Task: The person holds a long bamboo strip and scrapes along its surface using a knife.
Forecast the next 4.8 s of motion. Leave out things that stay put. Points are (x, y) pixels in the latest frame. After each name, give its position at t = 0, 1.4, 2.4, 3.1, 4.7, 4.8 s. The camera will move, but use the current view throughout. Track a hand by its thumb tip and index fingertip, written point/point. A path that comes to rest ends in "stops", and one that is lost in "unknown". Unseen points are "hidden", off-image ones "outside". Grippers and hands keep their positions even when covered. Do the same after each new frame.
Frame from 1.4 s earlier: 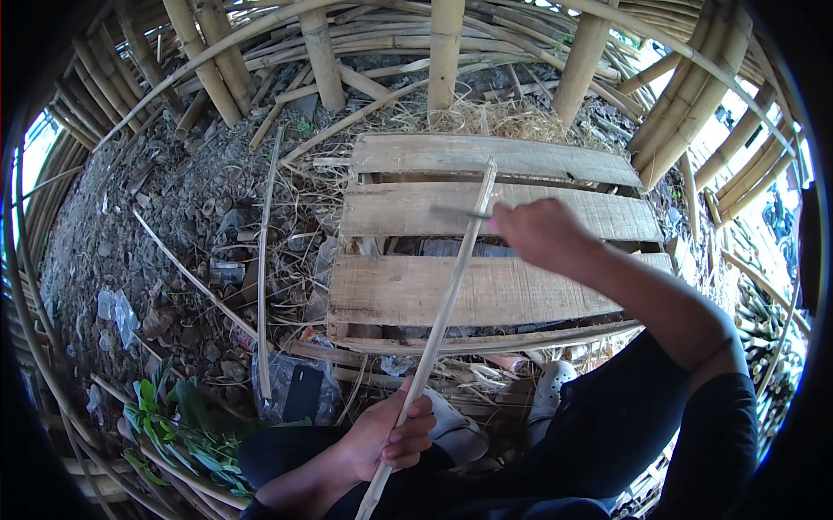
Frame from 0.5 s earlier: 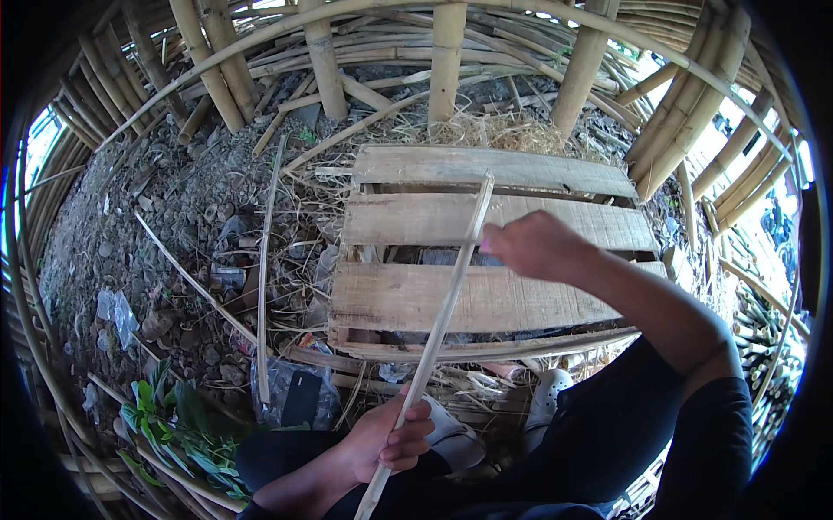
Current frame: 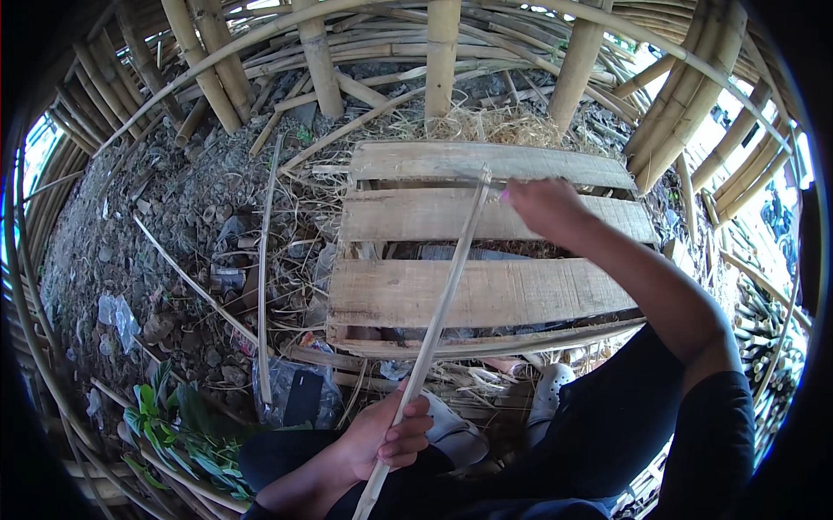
knife with pink handle: (498, 194) (462, 222) (471, 220) (460, 226) (499, 206) (491, 225)
right hand: (505, 210)/(517, 204) (488, 219)/(494, 213) (486, 224)/(498, 218) (473, 242)/(489, 235) (514, 211)/(522, 227) (507, 229)/(516, 243)

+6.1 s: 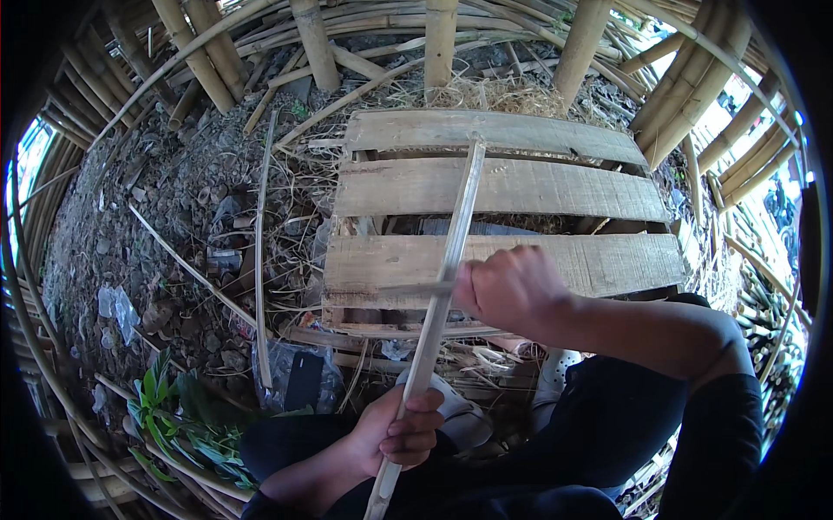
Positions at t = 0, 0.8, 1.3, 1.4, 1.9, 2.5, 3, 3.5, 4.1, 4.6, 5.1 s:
long pale bamboo strip: (435, 325) (438, 326) (436, 327) (434, 327) (446, 326) (445, 329) (453, 331) (467, 307) (451, 331) (454, 325) (450, 342)
knife with pink handle: (437, 289) (455, 253) (462, 259) (456, 255) (481, 216) (491, 201) (505, 187) (500, 204) (461, 271) (469, 263) (473, 251)
left hand: (428, 393)/(409, 410) (423, 392)/(404, 413) (423, 400)/(401, 417) (421, 397)/(399, 415) (429, 401)/(407, 419) (426, 393)/(409, 414) (436, 384)/(428, 409) (441, 354)/(455, 389) (431, 383)/(435, 419) (428, 384)/(430, 421) (432, 360)/(447, 397)
right hand: (459, 272)/(488, 292) (473, 259)/(504, 285) (474, 250)/(505, 264) (471, 253)/(498, 263) (495, 196)/(519, 209) (505, 192)/(527, 208) (519, 180)/(548, 207) (522, 214)/(532, 216) (468, 297)/(489, 277) (480, 267)/(501, 257) (488, 259)/(516, 259)

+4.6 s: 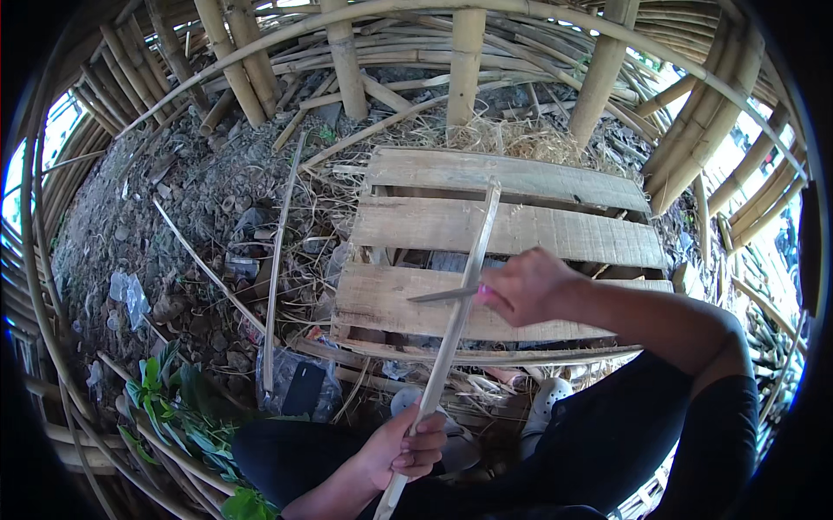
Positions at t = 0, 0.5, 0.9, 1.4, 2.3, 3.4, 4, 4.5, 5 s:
long pale bamboo strip: (449, 347) (445, 362) (447, 347) (452, 344) (445, 349) (441, 354) (440, 361) (424, 360) (423, 361)
knife with pink handle: (469, 292) (473, 282) (470, 288) (465, 332) (466, 301) (490, 221) (486, 209) (445, 340) (457, 276)
left hand: (420, 398)/(418, 431) (427, 377)/(437, 412) (425, 386)/(433, 414) (419, 395)/(426, 432) (416, 395)/(417, 435) (413, 396)/(414, 436) (415, 395)/(417, 433) (405, 395)/(408, 432) (417, 407)/(402, 431)
right hand: (478, 296)/(499, 289) (485, 290)/(512, 292) (479, 295)/(500, 287) (478, 339)/(503, 328) (476, 294)/(502, 293) (497, 221)/(524, 233) (496, 214)/(521, 228) (452, 344)/(485, 333) (456, 296)/(485, 295)

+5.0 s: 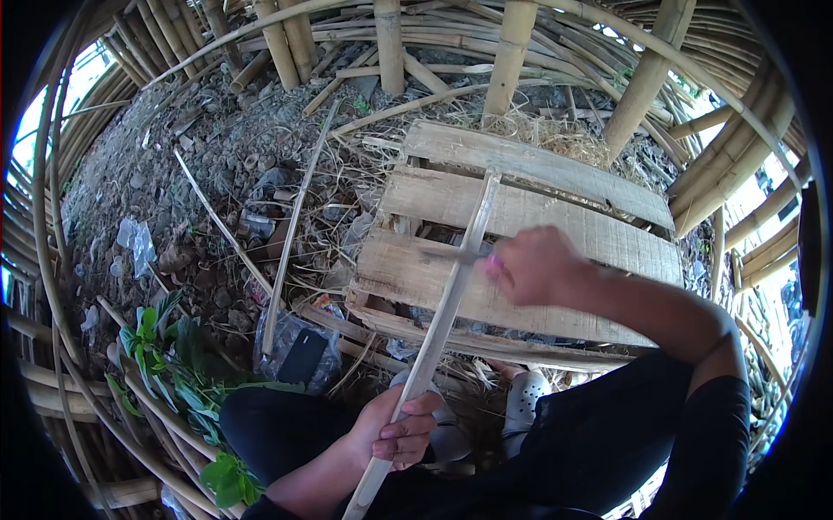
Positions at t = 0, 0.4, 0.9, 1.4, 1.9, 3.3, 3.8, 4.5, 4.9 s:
knife with pink handle: (480, 259) (470, 278) (472, 274) (499, 216) (489, 230) (492, 242) (490, 245) (517, 201) (528, 185)
right hand: (478, 278)/(505, 283) (482, 268)/(515, 274) (482, 283)/(507, 276) (502, 240)/(522, 239) (499, 235)/(519, 234) (501, 245)/(518, 244) (505, 246)/(520, 246) (523, 207)/(543, 217) (536, 186)/(559, 201)

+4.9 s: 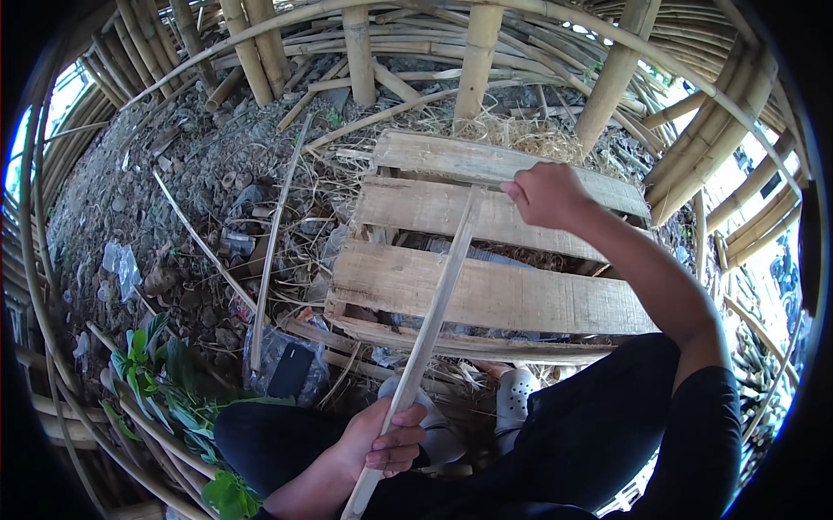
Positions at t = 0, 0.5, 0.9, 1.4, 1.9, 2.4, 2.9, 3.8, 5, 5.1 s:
long pale bamboo strip: (424, 344) (374, 319) (364, 323) (372, 324) (370, 322) (373, 323) (367, 334) (391, 330) (422, 321) (430, 318)
knife with pink handle: (500, 186) (536, 159) (506, 174) (555, 162) (555, 188) (515, 139) (506, 229) (410, 219) (483, 192) (498, 210)
left hand: (408, 399)/(392, 424) (373, 385)/(361, 412) (366, 376)/(356, 405) (370, 377)/(363, 409) (373, 380)/(363, 408) (372, 375)/(364, 404) (374, 376)/(364, 399) (373, 366)/(392, 397) (397, 367)/(408, 401) (404, 357)/(415, 391)
right hand: (507, 186)/(532, 199) (552, 176)/(542, 169) (545, 199)/(514, 167) (573, 194)/(567, 169) (576, 235)/(563, 186) (519, 171)/(504, 137) (548, 244)/(500, 218) (383, 278)/(409, 271) (491, 211)/(497, 227) (519, 232)/(523, 244)

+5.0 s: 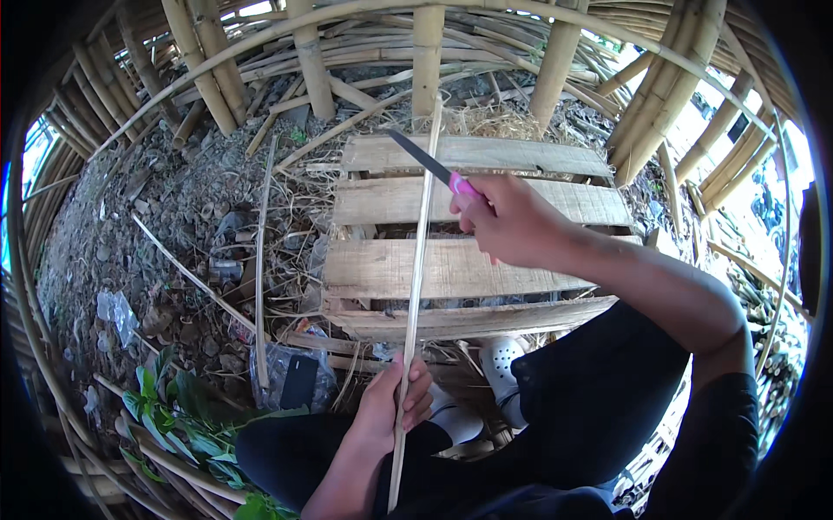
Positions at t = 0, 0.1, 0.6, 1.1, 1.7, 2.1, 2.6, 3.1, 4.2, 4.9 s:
long pale bamboo strip: (414, 303) (420, 299) (433, 286) (427, 284) (427, 293) (426, 295) (424, 296) (423, 298) (425, 293) (429, 286)
knife with pink handle: (448, 177) (463, 190) (473, 203) (424, 316) (425, 308) (427, 301) (425, 316) (422, 319) (441, 266) (463, 198)
left hand: (398, 349)/(415, 379) (403, 338)/(419, 368) (411, 326)/(423, 356) (403, 340)/(413, 370) (405, 343)/(411, 375) (406, 346)/(410, 376) (405, 347)/(403, 375) (408, 353)/(403, 379) (402, 349)/(406, 382) (409, 358)/(405, 380)
right hand: (457, 192)/(465, 206) (485, 206)/(491, 217) (483, 206)/(494, 226) (441, 321)/(456, 313) (440, 303)/(466, 291) (442, 301)/(456, 285) (438, 319)/(455, 299) (438, 320)/(457, 302) (454, 271)/(475, 263) (471, 206)/(483, 201)

